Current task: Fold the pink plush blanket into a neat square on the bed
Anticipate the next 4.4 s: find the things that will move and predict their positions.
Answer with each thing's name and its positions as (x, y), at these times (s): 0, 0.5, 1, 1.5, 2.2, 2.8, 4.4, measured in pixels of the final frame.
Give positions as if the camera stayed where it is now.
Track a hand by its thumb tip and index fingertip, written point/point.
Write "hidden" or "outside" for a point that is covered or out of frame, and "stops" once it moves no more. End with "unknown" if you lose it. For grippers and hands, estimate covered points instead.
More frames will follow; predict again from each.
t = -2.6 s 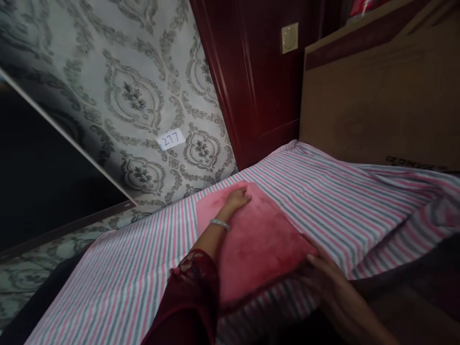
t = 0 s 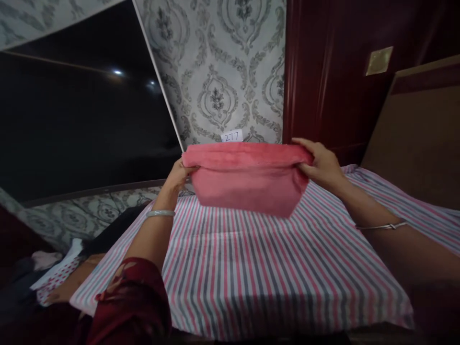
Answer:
pink plush blanket: (246, 178) (251, 232) (251, 232) (252, 234) (254, 237) (250, 236) (250, 233)
left hand: (203, 165)/(197, 158) (199, 258)/(205, 252) (207, 257)/(202, 260) (242, 207)/(238, 195) (248, 219)/(241, 209) (225, 214)/(219, 208) (246, 256)/(244, 235)
right hand: (298, 163)/(290, 141) (304, 273)/(293, 261) (299, 252)/(298, 237) (255, 201)/(253, 190) (253, 216)/(252, 207) (252, 215)/(252, 206) (258, 244)/(253, 230)

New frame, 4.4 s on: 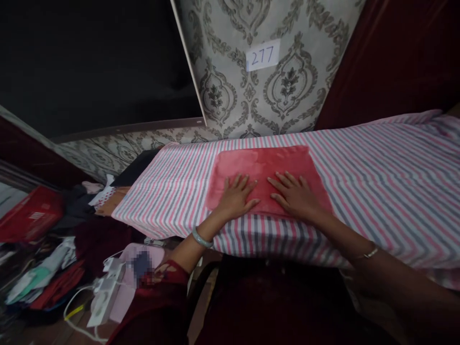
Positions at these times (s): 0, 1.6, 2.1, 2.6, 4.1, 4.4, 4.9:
pink plush blanket: (264, 180) (261, 187) (266, 186) (274, 186) (264, 192) (260, 193) (262, 196)
left hand: (257, 200)/(258, 182) (229, 211)/(231, 193) (225, 211)/(227, 192) (220, 210)/(225, 194) (222, 144)/(219, 146) unknown

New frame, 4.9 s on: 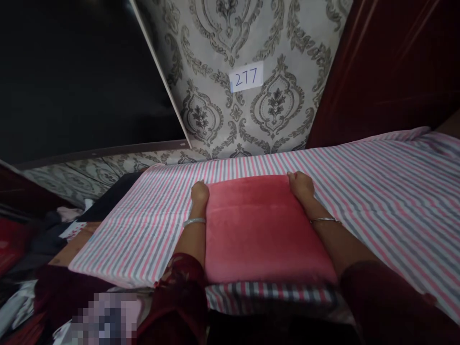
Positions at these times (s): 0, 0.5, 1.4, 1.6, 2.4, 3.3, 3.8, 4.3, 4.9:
pink plush blanket: (259, 228) (256, 223) (257, 217) (256, 219) (254, 217) (253, 224) (251, 224) (255, 224) (249, 220)
left hand: (200, 180)/(203, 185) (201, 178)/(205, 189) (201, 208)/(199, 200) (201, 212)/(200, 205) (193, 212)/(191, 207) (245, 184)/(239, 178) (245, 184)/(239, 178) (238, 183)/(231, 182) (207, 188)/(204, 184)
right hand: (290, 173)/(291, 178) (300, 176)/(291, 186) (301, 204)/(300, 192) (310, 212)/(304, 200) unknown

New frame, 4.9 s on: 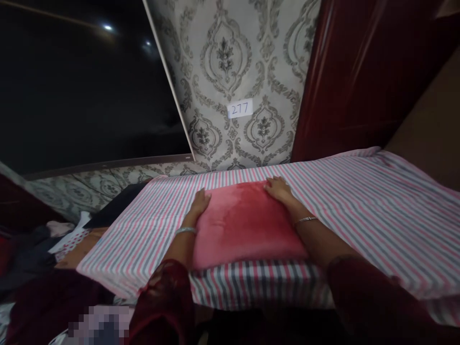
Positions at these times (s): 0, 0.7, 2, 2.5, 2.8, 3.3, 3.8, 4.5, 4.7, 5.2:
left hand: (209, 194)/(206, 192) (204, 211)/(199, 220) (202, 191)/(197, 201) (208, 188)/(203, 191) (202, 186)/(202, 192) (206, 193)/(200, 203) (204, 248)/(196, 254) (191, 253)/(189, 257) (199, 256)/(195, 260) (199, 259)/(197, 260)
right hand: (266, 185)/(265, 182) (294, 206)/(291, 205) (280, 192)/(284, 193) (271, 176)/(273, 175) (276, 178)/(278, 180) (279, 189)/(281, 190) (311, 238)/(299, 231) (323, 242)/(322, 244) (323, 244)/(318, 245) (327, 244)/(318, 250)

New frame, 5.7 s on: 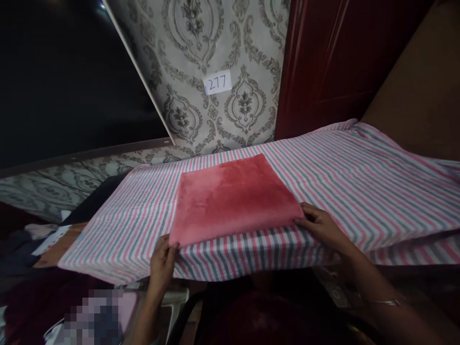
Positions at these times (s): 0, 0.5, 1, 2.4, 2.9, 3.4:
pink plush blanket: (231, 198) (233, 201) (231, 202) (239, 165) (236, 186) (235, 184)
left hand: (177, 242)/(180, 242) (175, 233)/(178, 243) (177, 228)/(178, 233) (145, 166)/(149, 168) (195, 174)/(193, 179) (187, 198)/(186, 198)
right hand: (292, 219)/(294, 221) (294, 215)/(300, 224) (286, 210)/(293, 215) (315, 131)/(311, 135) (266, 162)/(265, 159) (285, 186)/(281, 185)

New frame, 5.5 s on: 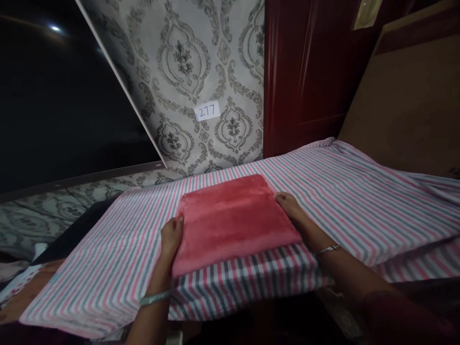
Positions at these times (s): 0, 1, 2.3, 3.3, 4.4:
pink plush blanket: (231, 221) (230, 220) (232, 220) (228, 209) (230, 213)
left hand: (183, 215)/(181, 226) (181, 263)/(173, 260) (177, 267)/(178, 264) (174, 192)/(162, 181) (187, 241)/(186, 245)
right hand: (271, 194)/(273, 199) (285, 235)/(281, 236) (301, 223)/(302, 236) (266, 165)/(262, 154) (285, 220)/(284, 222)

